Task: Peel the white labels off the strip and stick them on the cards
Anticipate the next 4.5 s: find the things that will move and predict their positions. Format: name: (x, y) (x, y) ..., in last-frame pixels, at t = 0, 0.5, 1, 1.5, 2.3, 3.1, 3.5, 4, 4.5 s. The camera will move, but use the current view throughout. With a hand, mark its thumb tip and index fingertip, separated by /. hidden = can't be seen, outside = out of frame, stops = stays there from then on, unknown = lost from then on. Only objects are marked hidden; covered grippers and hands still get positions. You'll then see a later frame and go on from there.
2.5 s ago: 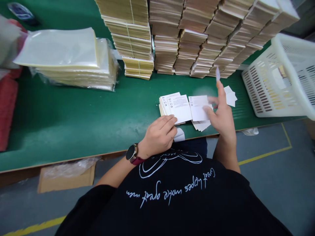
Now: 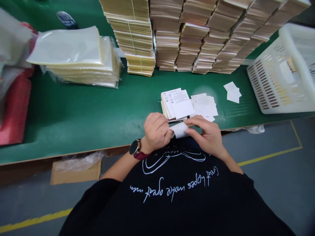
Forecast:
white printed card: (181, 104) (181, 104) (181, 104) (181, 104) (181, 104) (186, 102) (192, 101) (197, 110) hidden
small white label: hidden (193, 132) (183, 103) (185, 105) (187, 83) (210, 68) (210, 70) (192, 102) (177, 106)
small white label: hidden hidden hidden (182, 130) (184, 107) (187, 107) hidden hidden hidden
left hand: (172, 127)/(170, 130) (175, 129)/(174, 133) (173, 130)/(182, 128) (176, 124)/(177, 128) (176, 126)/(178, 126) (177, 127)/(177, 129) (177, 128)/(178, 129) (176, 128)/(178, 128) (176, 127)/(177, 127)
right hand: (187, 132)/(183, 125) (197, 130)/(196, 128) (187, 129)/(193, 108) (188, 128)/(193, 113) (187, 99)/(193, 84) (194, 98)/(214, 74) (198, 97)/(214, 75) (198, 98)/(197, 97) (182, 102)/(181, 102)

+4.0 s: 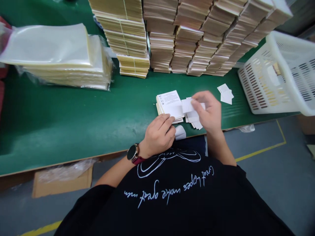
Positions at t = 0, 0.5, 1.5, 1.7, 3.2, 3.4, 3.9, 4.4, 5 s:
white label strip: (180, 132) (180, 132) (179, 133) (178, 133) (186, 139) (183, 139) (184, 137) (179, 134) (179, 132)
white printed card: (171, 105) (171, 105) (178, 102) (193, 103) (200, 106) (200, 106) (200, 106) hidden hidden
small white label: (188, 105) (173, 109) hidden hidden hidden hidden hidden hidden hidden
small white label: hidden hidden hidden hidden (198, 85) (192, 93) (195, 95) (182, 79) (173, 85)
small white label: hidden hidden hidden hidden hidden (183, 136) (185, 134) (180, 109) (173, 110)
left hand: (173, 131)/(175, 132) (172, 130)/(174, 130) (173, 131)/(174, 132) (171, 132)/(170, 134) (171, 126)/(180, 125) (173, 128)/(179, 129) (179, 129)/(180, 133) (169, 131)/(172, 131) (170, 129)/(172, 128)
right hand: (194, 102)/(193, 100) (178, 105)/(177, 105) (182, 100)/(185, 106) (196, 102)/(196, 104) (187, 133)/(198, 101) (184, 132)/(194, 107) (191, 131)/(205, 115) (184, 102)/(189, 85) (178, 104)/(175, 90)

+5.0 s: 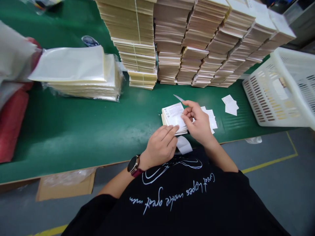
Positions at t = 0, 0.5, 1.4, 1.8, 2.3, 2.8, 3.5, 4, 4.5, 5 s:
white printed card: (175, 116) (175, 116) (175, 116) (189, 115) (214, 112) (203, 120) hidden hidden hidden hidden
fanned pile of white cards: (208, 119) (208, 119) (208, 119) (208, 119) (208, 119) (203, 124) (202, 110) (211, 98) (211, 101) (211, 101)
small white label: (179, 98) (188, 88) (199, 83) (219, 86) (249, 91) (227, 96) (217, 97) (227, 84) (243, 89) (248, 94)
right hand: (183, 116)/(181, 103) (180, 118)/(188, 95) (186, 116)/(195, 92) (199, 115)/(215, 93) (221, 115)/(239, 99) (209, 120)/(224, 102) (195, 120)/(210, 104) (206, 106)/(220, 92) (225, 108)/(238, 93) (228, 111)/(242, 98)

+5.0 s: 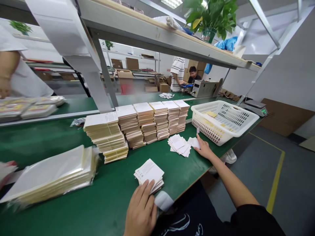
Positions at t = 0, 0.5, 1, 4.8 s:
white label strip: (163, 201) (163, 201) (164, 202) (156, 198)
small bunch of white slips: (194, 142) (198, 149) (201, 163) hidden
small white label: (198, 130) (202, 137) (201, 149) hidden
left hand: (153, 199)/(157, 199) (152, 199)/(156, 199) (153, 198)/(156, 200) (142, 200)/(148, 196)
right hand: (195, 146)/(197, 134) (201, 154)/(201, 142) (203, 174)/(202, 156) unknown

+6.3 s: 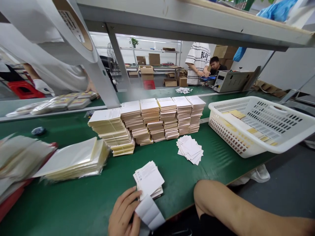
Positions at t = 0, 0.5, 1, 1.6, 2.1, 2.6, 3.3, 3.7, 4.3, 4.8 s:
white label strip: (149, 212) (150, 214) (150, 217) (155, 214) (155, 213) (155, 213) (143, 216) (145, 221) (188, 204) (189, 222)
white printed card: (150, 178) (150, 178) (150, 178) (150, 178) (150, 178) (157, 175) (181, 165) stops
small white label: hidden hidden (196, 118) (153, 182) (151, 183) hidden hidden hidden hidden hidden
left hand: (136, 207)/(142, 205) (136, 207)/(143, 204) (142, 217)/(146, 214) (146, 219)/(151, 213) (147, 217)/(151, 212) (147, 215)/(152, 212) (137, 213)/(139, 217) (138, 213)/(142, 214) (174, 220)/(163, 197) (186, 199)/(181, 194)

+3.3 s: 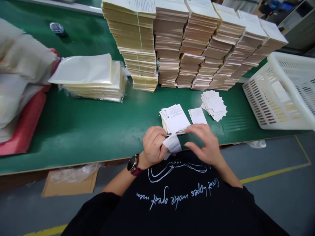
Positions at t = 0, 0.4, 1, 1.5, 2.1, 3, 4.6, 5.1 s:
white label strip: (172, 144) (175, 147) (224, 147) (220, 158) (203, 186) (211, 152) (167, 76) (139, 117)
left hand: (166, 141)/(168, 144) (169, 141)/(170, 142) (247, 160)/(206, 136) (264, 145)/(245, 140) (193, 150)/(192, 147) (186, 167)/(183, 151) unknown
right hand: (188, 141)/(186, 127) (182, 155)/(185, 133) (207, 173)/(204, 158) (203, 167)/(215, 143) (247, 235)/(232, 214) (242, 193)/(223, 158) (200, 138)/(200, 135) (202, 128)/(203, 125)

